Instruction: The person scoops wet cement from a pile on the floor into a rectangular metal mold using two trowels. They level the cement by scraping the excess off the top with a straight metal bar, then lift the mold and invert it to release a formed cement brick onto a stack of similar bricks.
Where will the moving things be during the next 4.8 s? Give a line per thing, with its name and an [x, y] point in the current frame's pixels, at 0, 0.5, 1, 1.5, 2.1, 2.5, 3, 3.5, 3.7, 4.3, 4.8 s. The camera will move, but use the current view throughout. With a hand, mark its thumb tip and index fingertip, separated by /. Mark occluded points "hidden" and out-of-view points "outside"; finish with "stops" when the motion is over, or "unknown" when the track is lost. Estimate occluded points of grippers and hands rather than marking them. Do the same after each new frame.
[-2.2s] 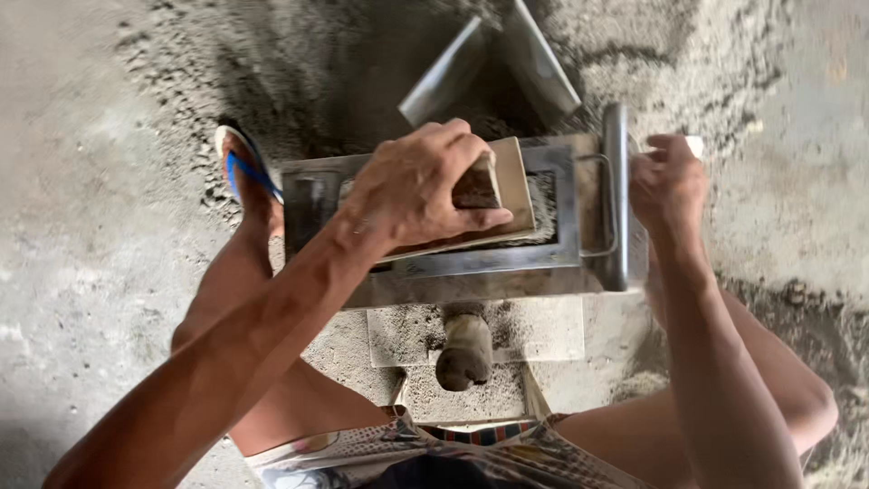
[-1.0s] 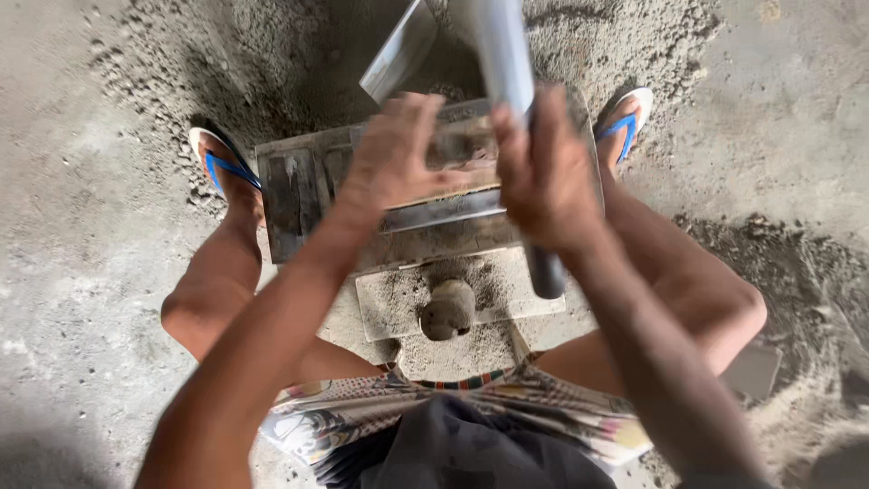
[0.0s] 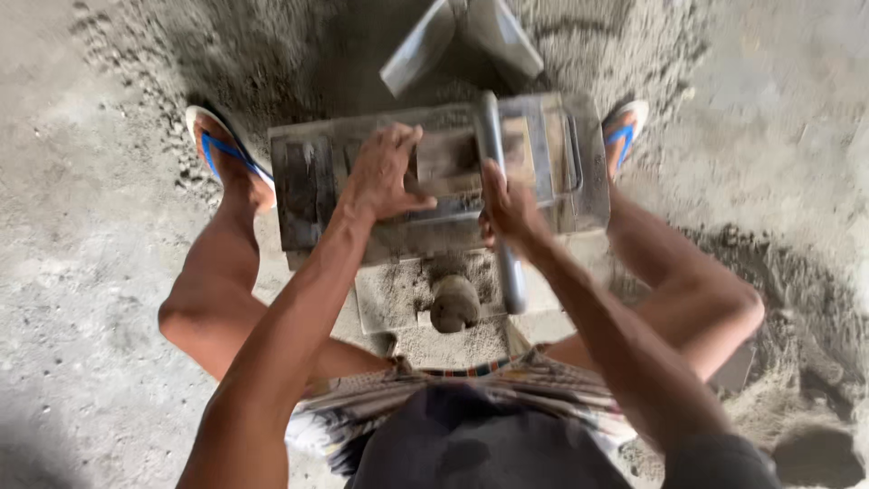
wooden press block with handle: [452, 163] [454, 175] [456, 173] [459, 171] [469, 166] [472, 168] [459, 140] [144, 340] [253, 387] [279, 355] [301, 329]
metal pipe: [500, 201] [507, 220] [509, 191] [484, 217] [562, 210] [554, 143] stops
left hand: [437, 220]/[420, 148] [438, 219]/[418, 147] [436, 223]/[420, 153] [444, 217]/[420, 146] [485, 201]/[464, 142] [490, 197]/[481, 150] [466, 183]/[460, 133] [170, 345]/[143, 335] [282, 377]/[245, 374] [301, 155]/[279, 121] [467, 203]/[461, 162]
right hand: [490, 183]/[487, 220] [493, 173]/[488, 211] [505, 175]/[495, 200] [471, 191]/[466, 222] [560, 176]/[542, 216] [560, 168]/[563, 159] [512, 158]/[486, 131] [149, 365]/[126, 338] [260, 393]/[236, 363] [420, 204]/[409, 183] [480, 164]/[478, 127]

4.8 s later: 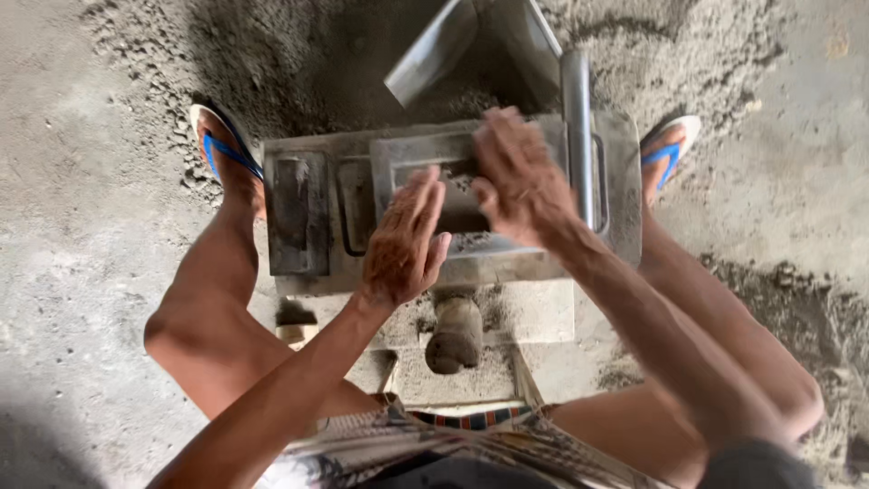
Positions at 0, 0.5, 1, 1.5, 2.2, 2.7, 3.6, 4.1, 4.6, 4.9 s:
flat metal scoop trowel: [764, 432] [764, 432] [759, 457] [678, 434] outside [613, 241] [410, 230] [544, 192] [520, 163] [506, 158]
left hand: [456, 241]/[451, 192] [831, 252]/[849, 195] [841, 474]/[823, 457] [848, 480]/[820, 454] outside [465, 163]/[466, 131] [338, 205]/[345, 160] [410, 200]/[406, 158] [403, 196]/[404, 155] [385, 202]/[392, 158]
right hand: [474, 195]/[478, 146] outside/[867, 394] [760, 481]/[756, 486] [667, 417]/[662, 419] outside [608, 282]/[621, 274] [416, 246]/[448, 189] [550, 200]/[597, 142] [536, 160]/[551, 142] [512, 183]/[543, 156]

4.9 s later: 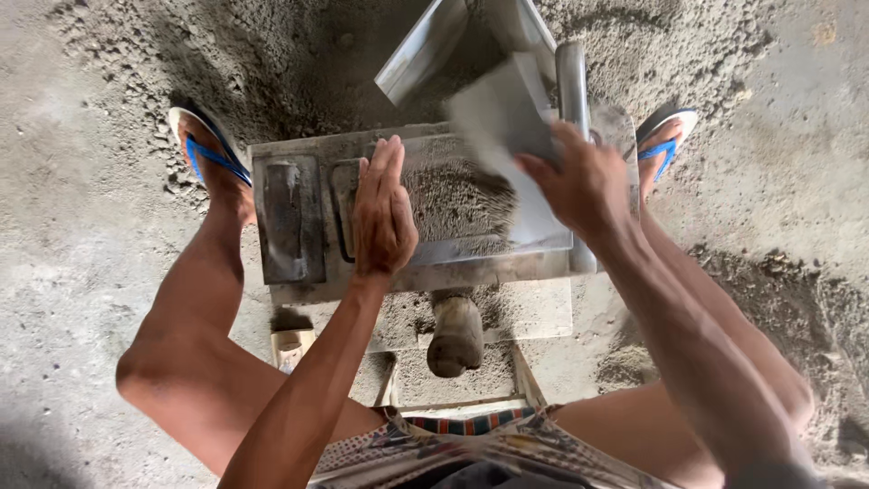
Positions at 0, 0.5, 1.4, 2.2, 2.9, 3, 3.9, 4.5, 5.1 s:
flat metal scoop trowel: [516, 149] [584, 198] [562, 152] [465, 180] [584, 181] [609, 139] outside [785, 424] [785, 424]
left hand: [394, 197]/[400, 151] [318, 215]/[323, 161] [425, 193]/[426, 150] [304, 222]/[309, 168] [414, 203]/[412, 157] [413, 202]/[414, 156] outside [761, 183]/[763, 173] [650, 39]/[642, 27]
right hand: [524, 176]/[555, 147] [532, 191]/[568, 172] [590, 163]/[618, 141] [471, 187]/[503, 179] [590, 188]/[631, 165] [601, 157]/[638, 142] outside [796, 300]/[796, 290] [641, 114]/[605, 91]

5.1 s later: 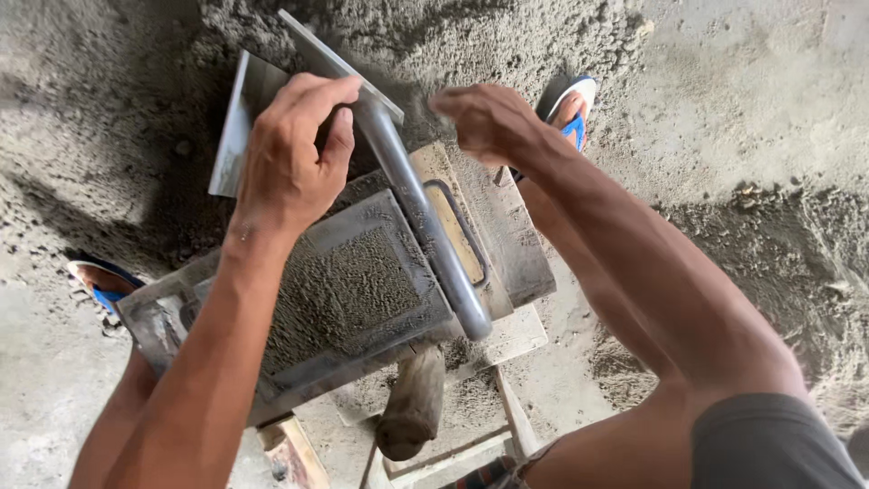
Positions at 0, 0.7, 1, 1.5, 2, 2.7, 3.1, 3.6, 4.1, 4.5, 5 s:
metal pipe: [424, 217] [424, 217] [424, 217] [422, 211] [421, 209] [446, 352] [312, 425] [276, 461] [299, 451] [311, 448] [308, 435]
dark metal mold lid plate: [163, 326] [163, 326] [169, 347] [293, 304] [335, 284] [332, 274] [313, 275] [317, 298] [321, 297] [316, 288] [323, 291]
left hand: [348, 113]/[357, 86] [170, 343]/[134, 369] [170, 345]/[136, 370] [313, 349]/[270, 304] [362, 319]/[327, 278] [374, 307]/[321, 244] [320, 349]/[256, 278] [320, 359]/[256, 285] stops
right hand: [475, 128]/[430, 114] [262, 417]/[229, 389] [405, 321]/[395, 296] [472, 253]/[472, 263] [476, 251]/[478, 249] [436, 305]/[454, 257] [291, 362]/[320, 374] [263, 366]/[303, 364] [299, 356]/[333, 363] [307, 351]/[338, 370] [314, 344]/[345, 352]

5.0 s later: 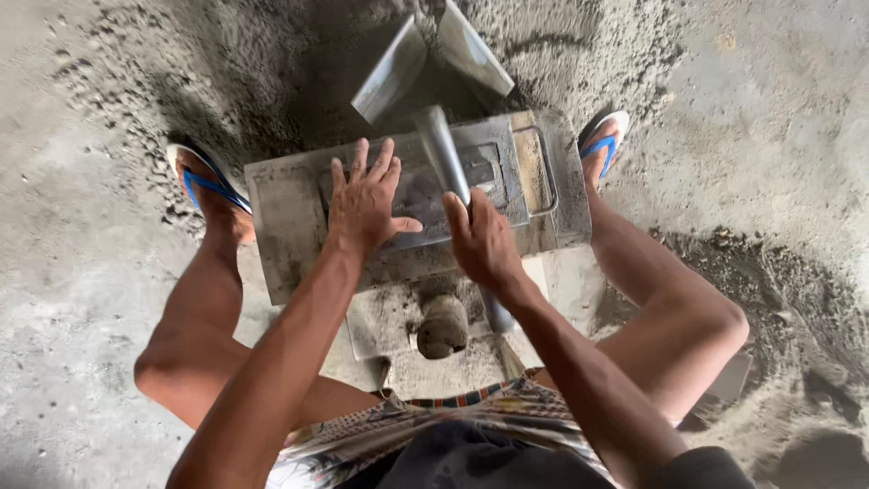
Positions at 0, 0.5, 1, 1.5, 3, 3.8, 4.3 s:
metal pipe: [467, 221] [585, 196] [565, 171] [563, 162] stops
dark metal mold lid plate: [434, 187] [438, 180] [438, 180] [443, 204] [475, 390] [452, 335] [447, 334]
rectangular metal mold with handles: [428, 190] [428, 190] [428, 190] [443, 203] [461, 325] [454, 308] [454, 308]
left hand: [424, 233]/[398, 165] [313, 185]/[307, 189] [279, 91]/[325, 122] [330, 187]/[342, 218] [373, 305]/[379, 318] [485, 378]/[469, 329] [472, 367]/[462, 322]
right hand: [450, 196]/[453, 223] [563, 171]/[571, 193] [562, 173]/[577, 165] [529, 144]/[525, 149] [531, 286]/[533, 301] [527, 363]/[517, 337] [511, 360]/[500, 330]

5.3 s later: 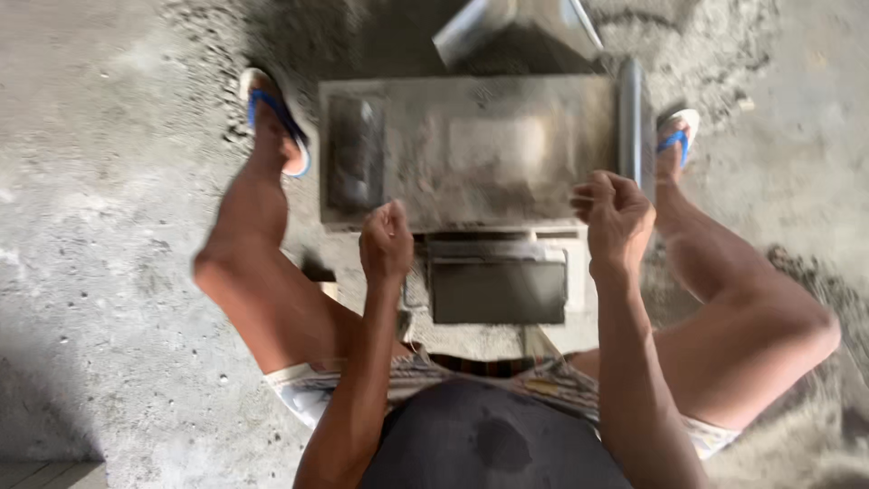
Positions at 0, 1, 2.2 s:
formed cement brick: [498, 291] [432, 120] hidden
left hand: [396, 208]/[396, 213] [249, 73]/[332, 93] unknown
right hand: [592, 182]/[585, 188] [569, 49]/[520, 95] unknown

